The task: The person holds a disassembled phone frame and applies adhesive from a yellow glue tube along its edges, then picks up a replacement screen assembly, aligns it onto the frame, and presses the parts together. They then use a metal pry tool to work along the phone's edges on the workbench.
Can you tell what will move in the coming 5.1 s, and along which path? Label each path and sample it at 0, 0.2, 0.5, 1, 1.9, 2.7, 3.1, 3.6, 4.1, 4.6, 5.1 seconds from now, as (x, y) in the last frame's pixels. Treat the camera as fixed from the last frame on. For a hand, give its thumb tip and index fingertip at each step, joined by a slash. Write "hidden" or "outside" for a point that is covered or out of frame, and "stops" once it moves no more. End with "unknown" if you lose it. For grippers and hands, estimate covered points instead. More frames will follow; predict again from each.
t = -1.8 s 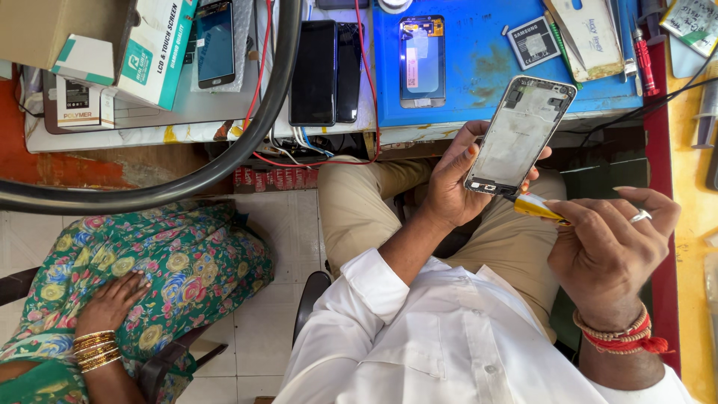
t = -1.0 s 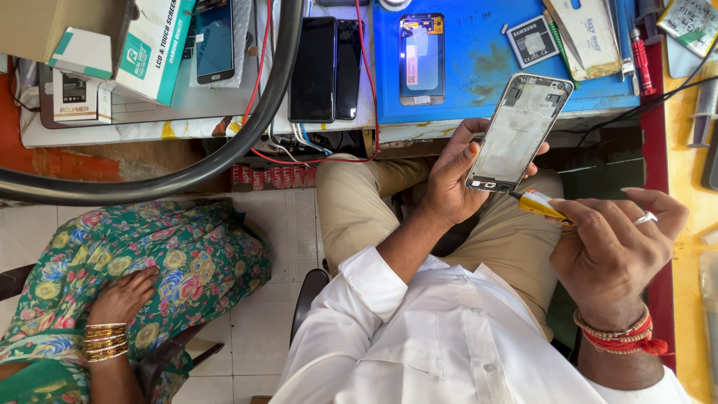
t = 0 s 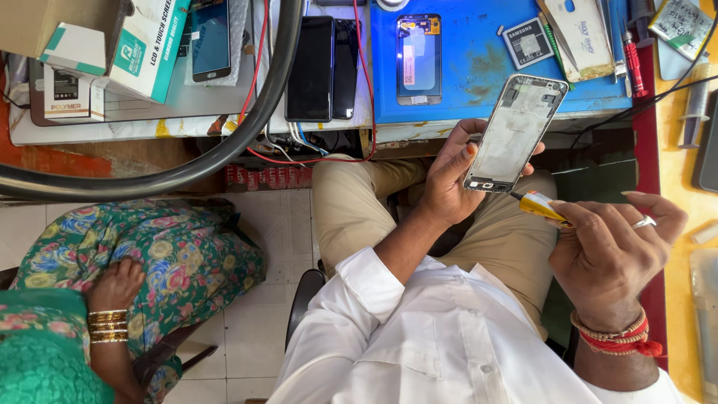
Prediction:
disassembled phone frame: (515, 134) (508, 139) (531, 126) (557, 93) (532, 71) (537, 70) (548, 57) (547, 63) (546, 67) (545, 67) (542, 59)
yellow glue tube: (543, 208) (534, 213) (561, 205) (648, 133) (629, 11) (584, 16) (589, 8) (585, 18) (589, 19) (585, 19) (581, 6)
left hand: (470, 146)/(494, 131) (462, 149)/(485, 138) (484, 139)/(508, 123) (521, 99)/(549, 70) (494, 67)/(544, 57) (498, 64)/(544, 56) (508, 51)/(560, 43) (510, 57)/(560, 49) (508, 63)/(555, 54) (509, 61)/(555, 52) (503, 52)/(550, 44)
right hand: (585, 207)/(559, 215) (578, 217)/(550, 221) (605, 206)/(577, 212) (653, 136)/(660, 129) (646, 14)/outside (605, 9)/(601, 4) (614, 0)/outside (609, 9)/(601, 3) (610, 12)/(603, 7) (613, 6)/(602, 10) outside

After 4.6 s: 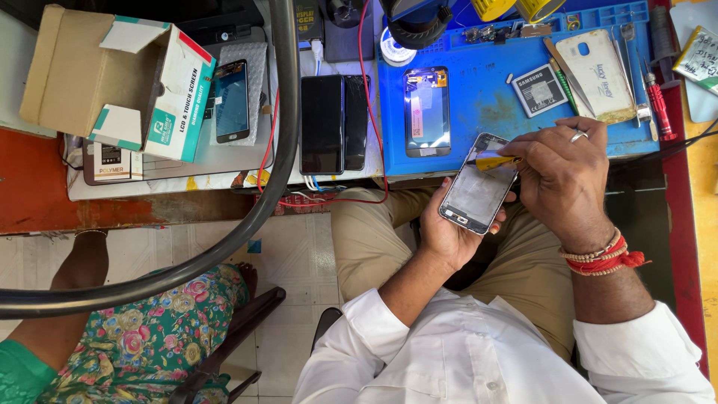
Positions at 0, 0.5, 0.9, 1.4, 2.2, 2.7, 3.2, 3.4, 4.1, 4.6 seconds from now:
disassembled phone frame: (479, 184) (474, 177) (471, 176) (468, 175) (458, 176) (455, 174) (453, 169) (455, 169) (460, 174) (461, 176)
yellow glue tube: (495, 162) (490, 150) (487, 146) (485, 141) (477, 138) (475, 132) (475, 123) stops
left hand: (443, 177)/(489, 169) (437, 169)/(482, 162) (433, 169)/(480, 160) (430, 168)/(477, 160) (421, 169)/(470, 162) (417, 165)/(466, 159) (415, 161)/(463, 153) (416, 162)/(466, 155) (420, 166)/(470, 159) (420, 171)/(469, 164)
right hand: (521, 150)/(508, 158) (517, 138)/(505, 145) (514, 134)/(502, 143) (517, 128)/(500, 139) (504, 125)/(491, 136) (504, 120)/(490, 130) (503, 113)/(489, 120) stops

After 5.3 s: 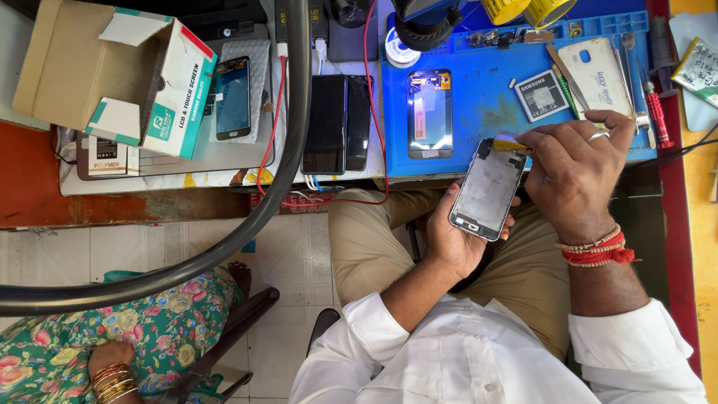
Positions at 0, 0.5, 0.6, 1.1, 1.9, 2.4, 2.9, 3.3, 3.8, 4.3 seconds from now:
disassembled phone frame: (487, 190) (488, 185) (488, 185) (495, 187) (499, 189) (498, 193) (496, 182) (508, 178) (510, 176) (505, 181)
yellow glue tube: (512, 144) (511, 138) (512, 138) (522, 142) (536, 147) (541, 153) (585, 157) (568, 148) (550, 141) (544, 147)
left hand: (450, 183)/(495, 175) (451, 179)/(494, 170) (452, 178)/(495, 169) (456, 181)/(500, 172) (461, 184)/(506, 174) (461, 188)/(504, 180) (462, 187)/(496, 165) (482, 188)/(499, 167) (485, 184)/(501, 160) (479, 188)/(497, 167)
right hand: (539, 138)/(524, 142) (538, 134)/(523, 136) (533, 132)/(525, 136) (548, 136)/(533, 138) (568, 139)/(549, 144) (567, 146)/(550, 149) (592, 165)/(602, 162) (573, 154)/(584, 151) (555, 145)/(564, 143) (548, 150)/(557, 149)

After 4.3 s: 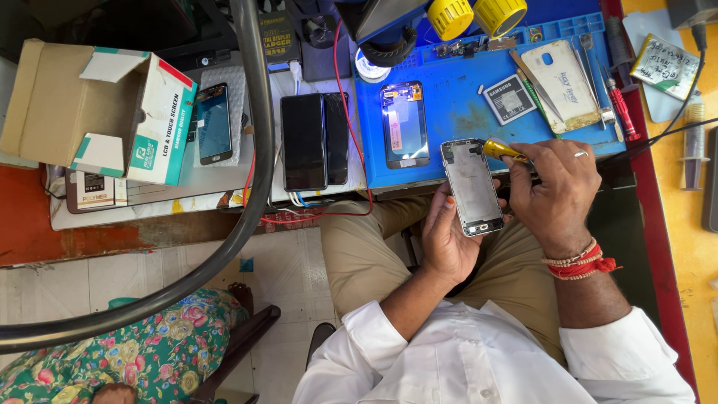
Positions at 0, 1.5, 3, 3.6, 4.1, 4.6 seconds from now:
disassembled phone frame: (472, 187) (466, 195) (456, 203) (454, 208) (461, 211) (466, 211)
yellow glue tube: (505, 151) (496, 163) (473, 179) (472, 190) (480, 202) (487, 211)
left hand: (447, 196)/(465, 173) (446, 207)/(458, 181) (441, 216)/(446, 190) (440, 222)/(445, 195) (446, 225)/(450, 198) (451, 226)/(454, 199)
right hand: (509, 154)/(516, 152) (501, 167)/(508, 165) (483, 186)/(485, 184) (482, 198)/(484, 194) (492, 212)/(491, 204) (494, 220)/(496, 214)

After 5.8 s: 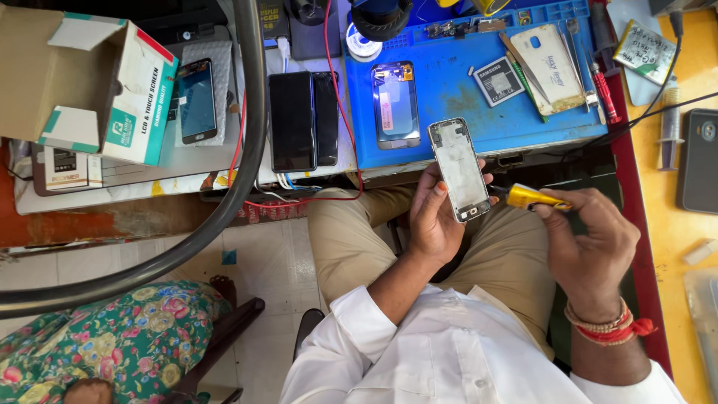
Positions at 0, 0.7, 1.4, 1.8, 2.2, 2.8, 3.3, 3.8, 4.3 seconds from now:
disassembled phone frame: (459, 169) (455, 194) (448, 198) (446, 202) stops
yellow glue tube: (533, 199) (521, 218) (511, 222) (514, 231) (509, 233) (511, 237) (511, 243) stops
left hand: (441, 184)/(452, 158) (447, 218)/(447, 176) (440, 223)/(439, 181) (440, 227)/(436, 183) (439, 227)/(436, 182) (441, 231)/(437, 186) stops
right hand: (538, 201)/(547, 198) (523, 218)/(535, 217) (515, 223)/(527, 223) (519, 230)/(528, 230) (513, 233)/(524, 232) (514, 239)/(524, 239) (513, 244)/(525, 243) (516, 249)/(527, 252) (514, 247)/(526, 252)

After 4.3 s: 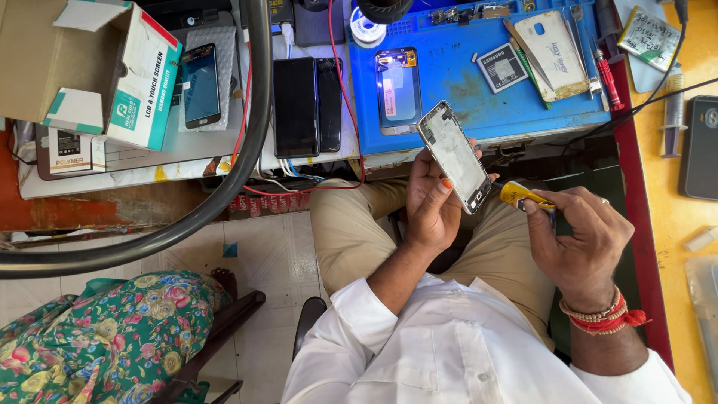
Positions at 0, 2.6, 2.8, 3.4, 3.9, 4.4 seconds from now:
disassembled phone frame: (454, 157) (382, 216) (381, 226) (371, 222) (373, 212) (383, 203)
replacement screen assembly with flex cable: (398, 91) (398, 91) (398, 91) (416, 142) (415, 143) (423, 138)
left hand: (449, 184)/(444, 140) (370, 233)/(387, 188) (369, 244)/(384, 197) (356, 239)/(376, 194) (356, 228)/(381, 185) (369, 222)/(391, 181)
right hand: (528, 196)/(541, 200) (570, 175)/(590, 166) (452, 167)/(472, 152) (426, 158)/(444, 132) (421, 152)/(448, 134) (423, 152)/(456, 128)

